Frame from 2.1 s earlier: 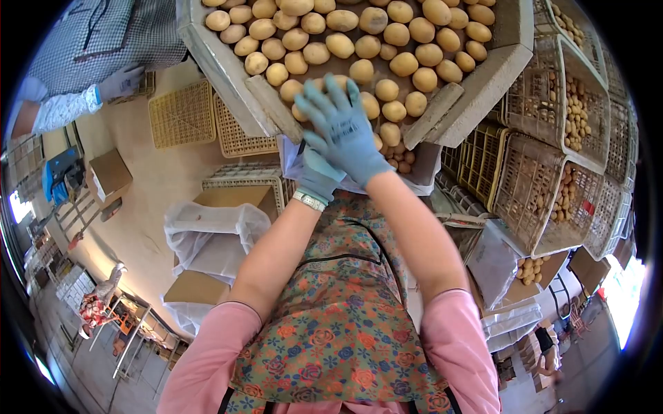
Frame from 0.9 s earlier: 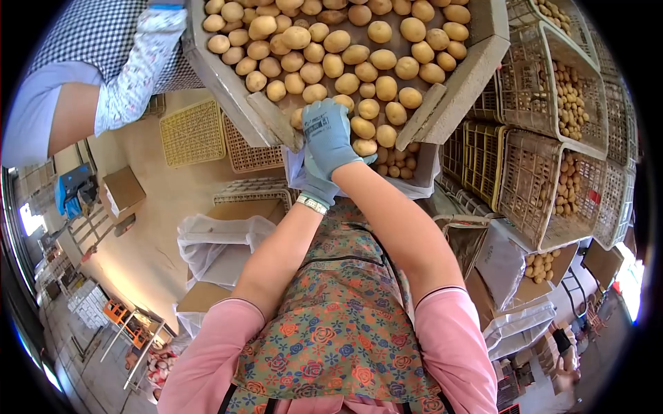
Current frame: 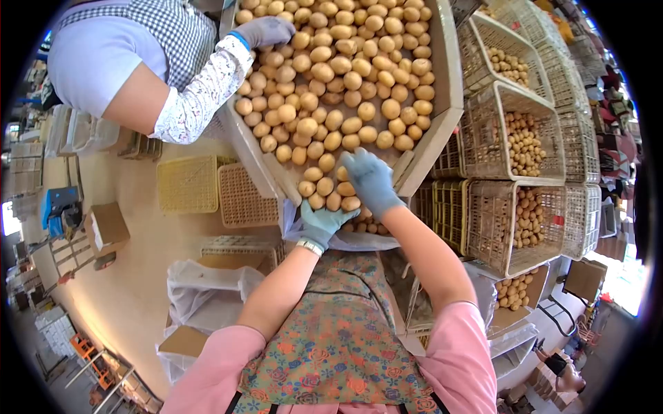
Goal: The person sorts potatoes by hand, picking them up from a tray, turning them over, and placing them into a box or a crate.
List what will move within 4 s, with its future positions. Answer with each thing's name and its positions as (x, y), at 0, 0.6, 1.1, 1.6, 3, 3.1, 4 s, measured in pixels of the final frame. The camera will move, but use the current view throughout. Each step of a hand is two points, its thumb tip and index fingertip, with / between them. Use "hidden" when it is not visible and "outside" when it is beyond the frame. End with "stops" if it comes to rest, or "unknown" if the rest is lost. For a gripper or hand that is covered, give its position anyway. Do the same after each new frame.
left hand: (306, 189)/(330, 176) (309, 188)/(332, 179) (312, 185)/(334, 177) (313, 184)/(338, 178) (315, 194)/(323, 183) (303, 199)/(321, 187) (312, 197)/(326, 183)
right hand: (360, 165)/(356, 161) (415, 257)/(415, 252) (330, 99)/(330, 96) (369, 127)/(367, 126) (323, 170)/(338, 150) (317, 201)/(312, 172) (343, 202)/(344, 178)

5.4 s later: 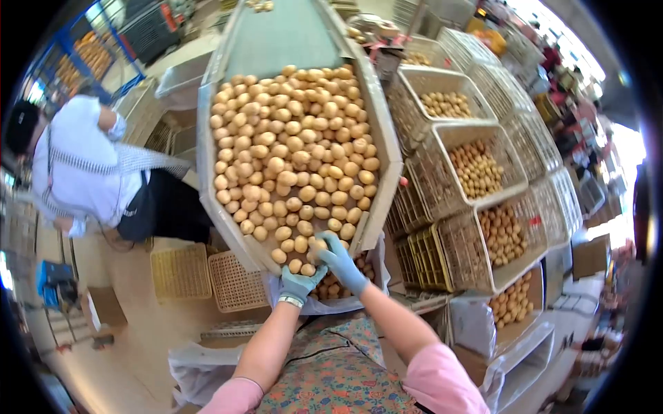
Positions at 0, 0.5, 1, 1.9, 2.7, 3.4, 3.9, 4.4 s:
round tan potato: hidden hidden hidden (335, 246) (322, 256) (312, 291) hidden hidden
left hand: (287, 256)/(305, 249) (286, 257)/(302, 249) (310, 271)/(310, 255) (287, 254)/(309, 247) (289, 252)/(308, 246) (288, 254)/(305, 246) (288, 258)/(309, 251) (286, 261)/(305, 250)
right hand: (318, 252)/(314, 242) (370, 189)/(372, 179) (357, 211)/(360, 205) (356, 213)/(352, 204) (310, 266)/(321, 236) (317, 281)/(306, 281) (364, 257)/(364, 256) (310, 267)/(311, 252)

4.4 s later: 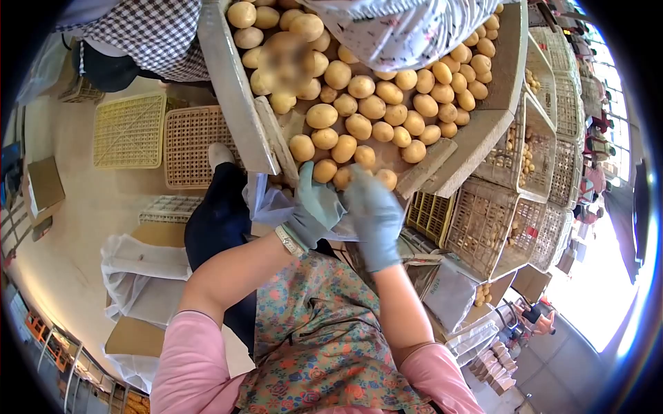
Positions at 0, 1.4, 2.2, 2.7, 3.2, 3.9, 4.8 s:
right hand: (354, 187)/(363, 164) (337, 117)/(330, 90) (340, 174)/(361, 143) (416, 262)/(416, 259) (391, 139)/(401, 101) (347, 172)/(360, 142) (343, 157)/(349, 115)

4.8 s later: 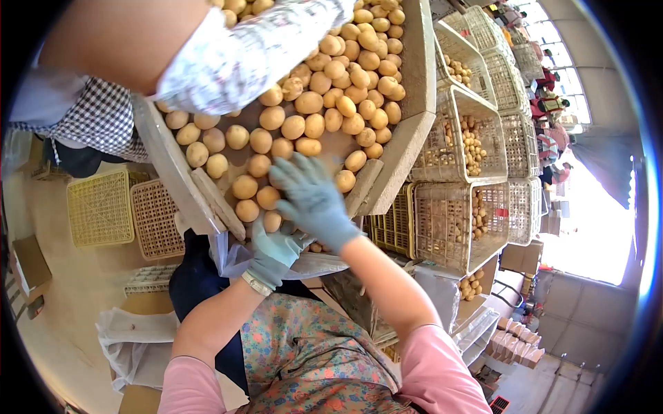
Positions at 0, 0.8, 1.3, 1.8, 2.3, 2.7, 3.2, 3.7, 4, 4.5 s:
yellow potato: hidden hidden (377, 203) (360, 229) (344, 251) hidden hidden hidden hidden hidden
left hand: (260, 209)/(287, 201) (259, 207)/(287, 198) (260, 207)/(288, 198) (261, 208)/(289, 198) (260, 210)/(288, 200) (255, 216)/(280, 201) (252, 222)/(272, 210) (251, 219)/(279, 205) stops
right hand: (277, 204)/(273, 167) (333, 159)/(347, 147) (379, 215)/(387, 185) (383, 234)/(379, 210) (340, 258)/(348, 233) (292, 231)/(285, 207) (329, 182)/(336, 161) (326, 234)/(320, 207) (324, 228)/(320, 210) (288, 184)/(292, 149)

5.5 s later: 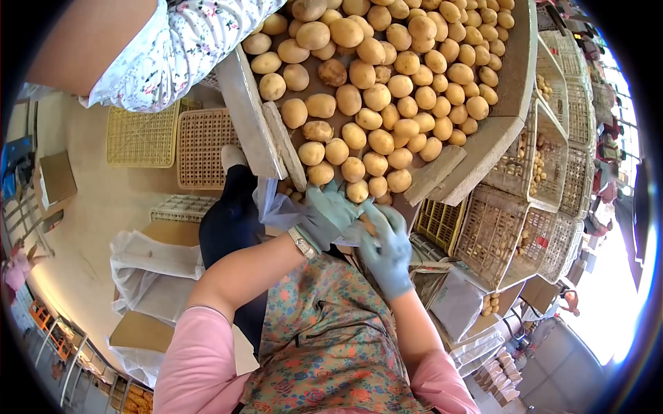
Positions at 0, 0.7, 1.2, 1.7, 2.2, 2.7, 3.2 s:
scarred oval potato: (317, 131) (313, 128) (334, 152) (357, 180) (380, 209) hidden hidden
brown blemished potato: (331, 72) (331, 72) (337, 85) (342, 98) (371, 181) hidden hidden
left hand: (343, 191)/(364, 187) (355, 196)/(351, 170) (316, 171)/(344, 165) (364, 202)/(361, 176) (363, 217)/(356, 204) (369, 203)/(369, 169) (372, 205)/(371, 175)
right hand: (366, 235)/(373, 215) (308, 135)/(320, 105) (321, 72)/(303, 63) (340, 107)/(348, 92) (403, 186)/(372, 166) (580, 141)/(568, 128) (369, 87)/(372, 81)

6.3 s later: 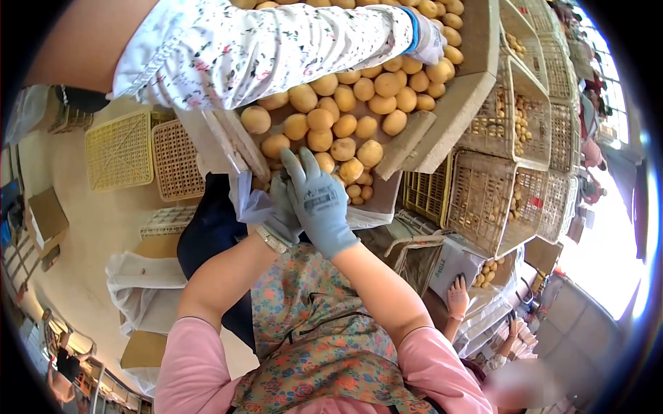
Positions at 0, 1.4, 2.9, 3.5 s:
left hand: (305, 175)/(315, 165) (296, 159)/(318, 154) (304, 160)/(323, 152) (289, 161)/(312, 149)
right hand: (291, 184)/(291, 160) (438, 250)/(434, 239) (501, 264)/(500, 252) (322, 183)/(318, 154)

